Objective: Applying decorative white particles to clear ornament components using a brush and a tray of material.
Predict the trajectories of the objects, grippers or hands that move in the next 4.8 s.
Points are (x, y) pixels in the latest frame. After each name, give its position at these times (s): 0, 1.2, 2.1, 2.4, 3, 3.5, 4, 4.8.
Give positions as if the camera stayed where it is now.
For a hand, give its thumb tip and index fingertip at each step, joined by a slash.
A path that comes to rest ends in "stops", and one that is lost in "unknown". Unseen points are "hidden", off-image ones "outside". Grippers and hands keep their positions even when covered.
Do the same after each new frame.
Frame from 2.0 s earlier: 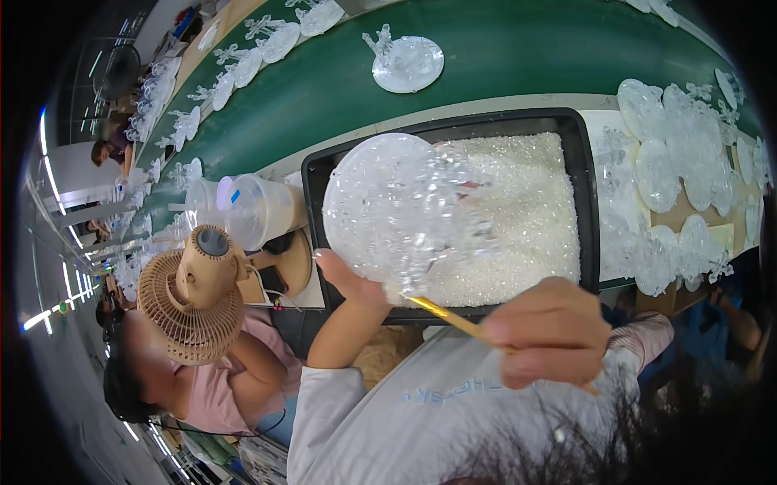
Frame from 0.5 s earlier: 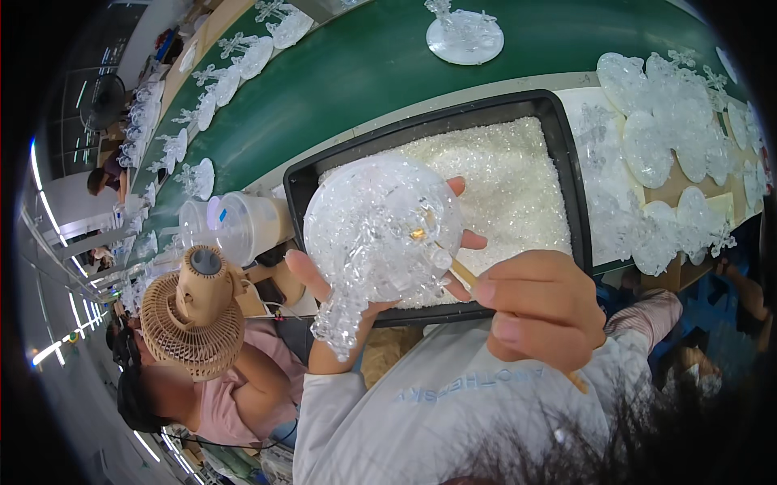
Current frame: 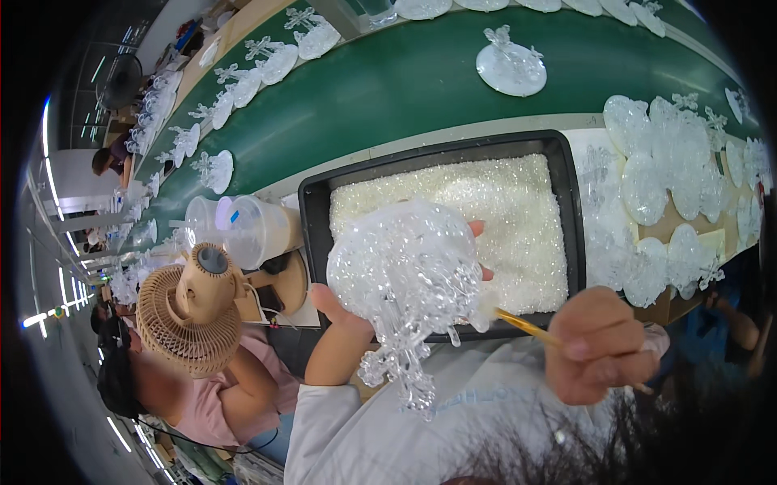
yellow-handled brush: (552, 341) hidden hidden (608, 24) (508, 262) (498, 230) (493, 212) (520, 310)
clear cross ornament on round base: (403, 276) (441, 252) (705, 114) stops
clear cross ornament on round base: (511, 68) (511, 68) (511, 68) (632, 70) (470, 247) (452, 248) (461, 267) (440, 235)
left hand: (308, 276)/(440, 205) (348, 220)/(462, 193) (441, 246)/(445, 209) (423, 238)/(420, 208) (420, 239)/(412, 201) (440, 273)/(434, 216) (451, 279)/(445, 229) (368, 241)/(403, 199)
right hand: (581, 368)/(602, 375) (555, 309)/(555, 289) (591, 39)/(597, 25) (611, 44)/(618, 35) (500, 272)/(477, 259) (492, 264)/(488, 254) (468, 237)/(482, 228) (504, 271)/(504, 256)

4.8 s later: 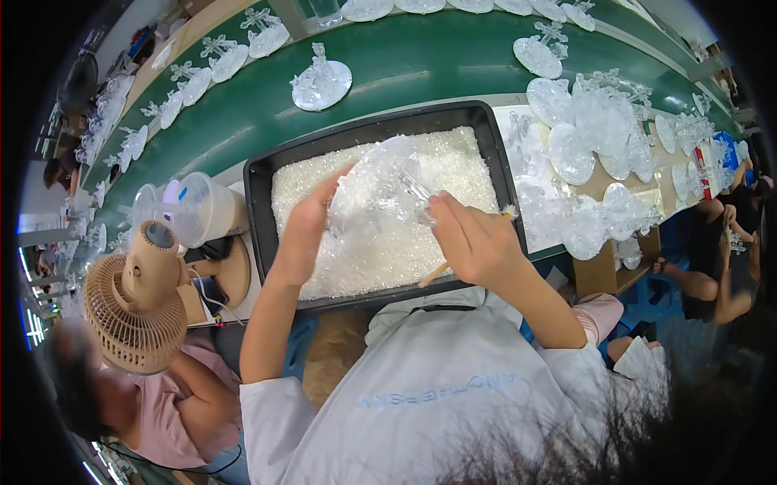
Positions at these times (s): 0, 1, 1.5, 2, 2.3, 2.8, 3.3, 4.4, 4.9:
yellow-handled brush: (465, 250) (480, 243) (489, 239) (463, 235) (406, 0) (488, 22) hidden (423, 217) (413, 209)
clear cross ornament on round base: (379, 196) (339, 175) (363, 194) (332, 179) (330, 181) (327, 177) (326, 186) (331, 202) (331, 212)
clear cross ornament on round base: (322, 85) (322, 85) (322, 85) (322, 85) (322, 85) (461, 57) (436, 102) (434, 165) (434, 165)
left hand: (314, 190)/(344, 164) (265, 194)/(313, 113) (184, 269)/(227, 151) (255, 205)/(310, 159) (239, 178)/(315, 137) (247, 172)/(312, 134) (225, 197)/(292, 143) (235, 208)/(293, 153) (235, 214)/(295, 154)
right hand: (443, 216)/(441, 198) (425, 195)/(430, 168) (441, 222)/(445, 212) (406, 224)/(394, 203) (392, 28)/outside (482, 38)/(495, 35) (461, 52)/(480, 63) (488, 258)/(433, 219) (430, 243)/(413, 217)

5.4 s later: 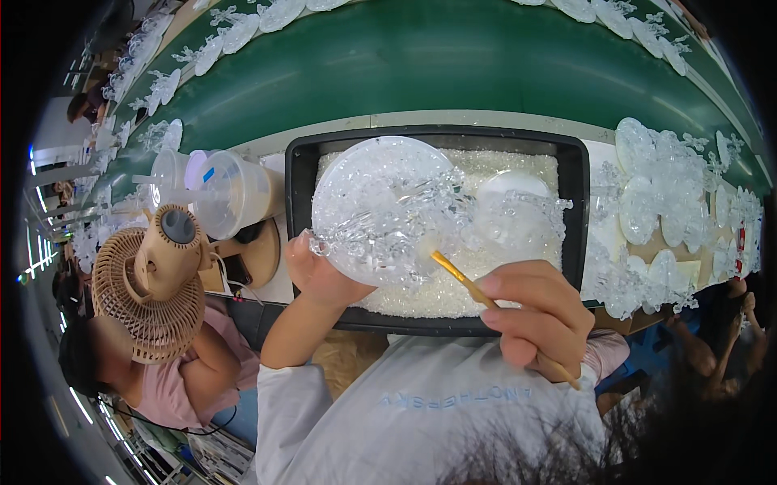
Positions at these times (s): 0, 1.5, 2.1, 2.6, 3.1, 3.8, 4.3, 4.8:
yellow-handled brush: (498, 312) (482, 312) (555, 316) (541, 316) (584, 315) hidden hidden hidden
clear cross ornament on round base: (386, 212) (397, 236) (405, 274) (413, 284) (442, 264) (424, 235) (763, 265) (692, 292)
left hand: (279, 229)/(364, 180) (298, 267)/(388, 198) (312, 300)/(411, 217) (317, 301)/(440, 222) (350, 260)/(440, 221) (334, 222)/(410, 199) (411, 248)/(414, 216) (474, 255)/(474, 248)
right hand: (504, 374)/(490, 307) (467, 318)/(484, 317) (547, 340)/(577, 328) (528, 334)/(552, 324) (575, 347)/(590, 325) (547, 392)/(546, 369) (762, 296)/(764, 288) (712, 293)/(716, 298)

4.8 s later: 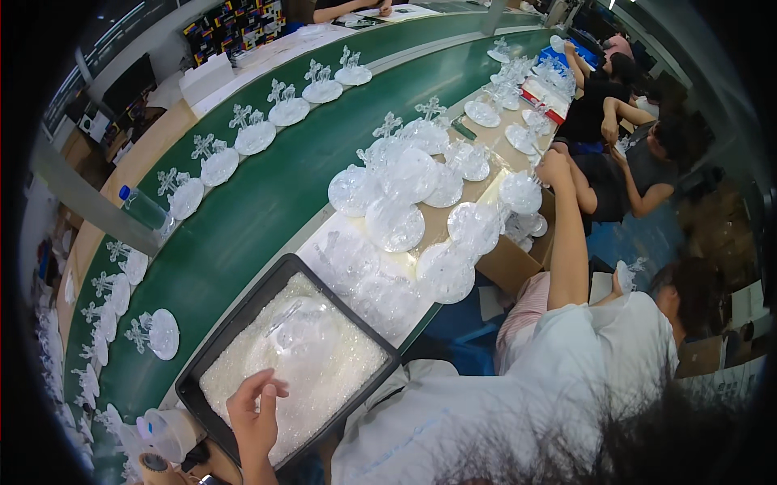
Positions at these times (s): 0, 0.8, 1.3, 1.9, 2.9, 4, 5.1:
yellow-handled brush: hidden (383, 156) hidden hidden (397, 192) (379, 117) (419, 291)
clear cross ornament on round base: (409, 173) (406, 177) (408, 138) (482, 127) (481, 134) stops
clear cross ornament on round base: (353, 190) (355, 198) (357, 191) (362, 192) (320, 207) (303, 235) (302, 231)
clear cross ornament on round base: (386, 152) (386, 152) (386, 152) (386, 152) (386, 152) (372, 154) (361, 180)
left hand: (271, 380)/(275, 376) (362, 174)/(362, 148) (355, 179)/(370, 147) (345, 204)/(344, 167) (309, 185)/(306, 174) (270, 225)/(276, 215) (281, 213)/(277, 211)
right hand: (539, 166)/(546, 163) (397, 169)/(375, 153) (414, 122)/(404, 105) (488, 111)/(493, 99) (392, 203)/(392, 192) (373, 126)/(369, 125) (414, 296)/(421, 290)

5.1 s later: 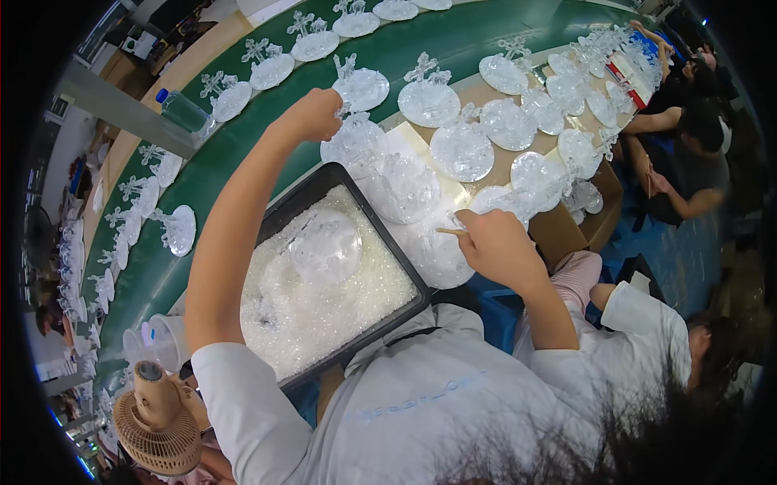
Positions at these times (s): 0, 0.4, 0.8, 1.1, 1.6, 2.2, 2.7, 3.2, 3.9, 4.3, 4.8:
yellow-handled brush: (467, 233) (471, 227) (422, 85) (399, 33) (337, 164) (342, 230) (351, 262) (348, 278) (374, 257) (381, 300) (368, 297)
clear cross ornament on round base: (323, 247) (323, 247) (323, 247) (320, 254) (244, 320) (227, 319) stops
clear cross ornament on round base: (361, 89) (361, 89) (361, 89) (363, 67) (191, 367) (279, 311) (303, 305) (307, 307) (289, 311) (303, 315) (287, 304)
left hand: (332, 122)/(328, 119) (339, 123)/(341, 116) (334, 167)/(308, 152) (292, 252)/(287, 243) (213, 308)/(213, 294) (331, 299)/(287, 243) (329, 302)/(284, 249) (337, 315)/(294, 267) (301, 306)/(274, 266) (243, 336)/(255, 280) (254, 334)/(262, 293)
right hand: (461, 236)/(470, 232) (460, 239)/(464, 212) (395, 50)/(371, 35) (399, 35)/(393, 32) (330, 161)/(298, 151) (354, 247)/(333, 216) (361, 280)/(334, 253) (351, 277)/(348, 263) (338, 266)/(328, 238) (350, 287)/(345, 266) (335, 285)/(323, 259)

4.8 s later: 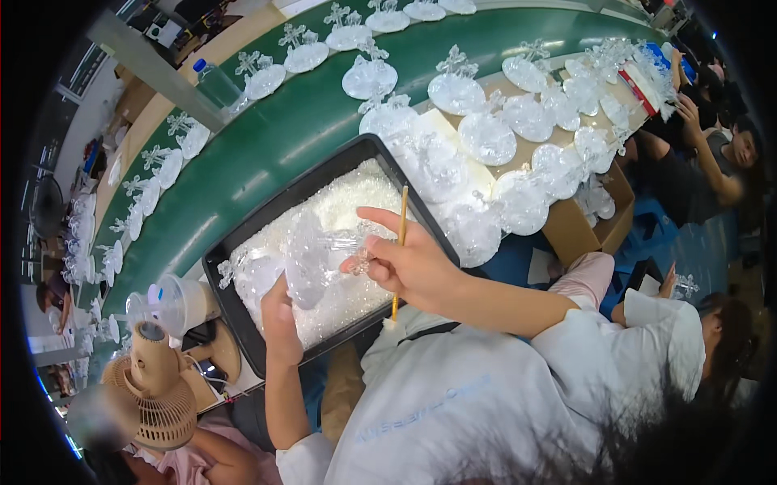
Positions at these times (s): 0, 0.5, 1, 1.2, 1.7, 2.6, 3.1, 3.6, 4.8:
yellow-handled brush: (399, 257) (557, 236) (676, 176) (606, 106) (485, 40) (488, 57) hidden hidden (354, 190)
clear cross ornament on round base: (318, 255) (472, 197) (621, 121) (602, 29) (494, 63) (500, 71) (362, 138) stops
clear cross ornament on round base: (369, 79) (369, 79) (369, 79) (369, 79) (369, 79) (369, 79) (470, 55) (465, 15) (402, 183)
clear cross ornament on round base: (456, 92) (456, 92) (448, 101) (445, 103) (445, 105) (445, 107) (445, 106) (389, 119) hidden
left hand: (277, 286)/(287, 252) (436, 51)/(427, 27) (432, 76)/(432, 68) (426, 80)/(427, 72) (425, 84)/(423, 77) (424, 87)/(427, 77) (434, 87)/(424, 77) (388, 69)/(372, 66) (359, 275)/(318, 219)
right hand: (369, 239)/(356, 218) (544, 198)/(520, 197) (664, 141)/(652, 156) (595, 47)/(585, 54) (470, 47)/(475, 54) (471, 54)/(484, 64) (473, 23)/(479, 9) outside (370, 203)/(357, 181)

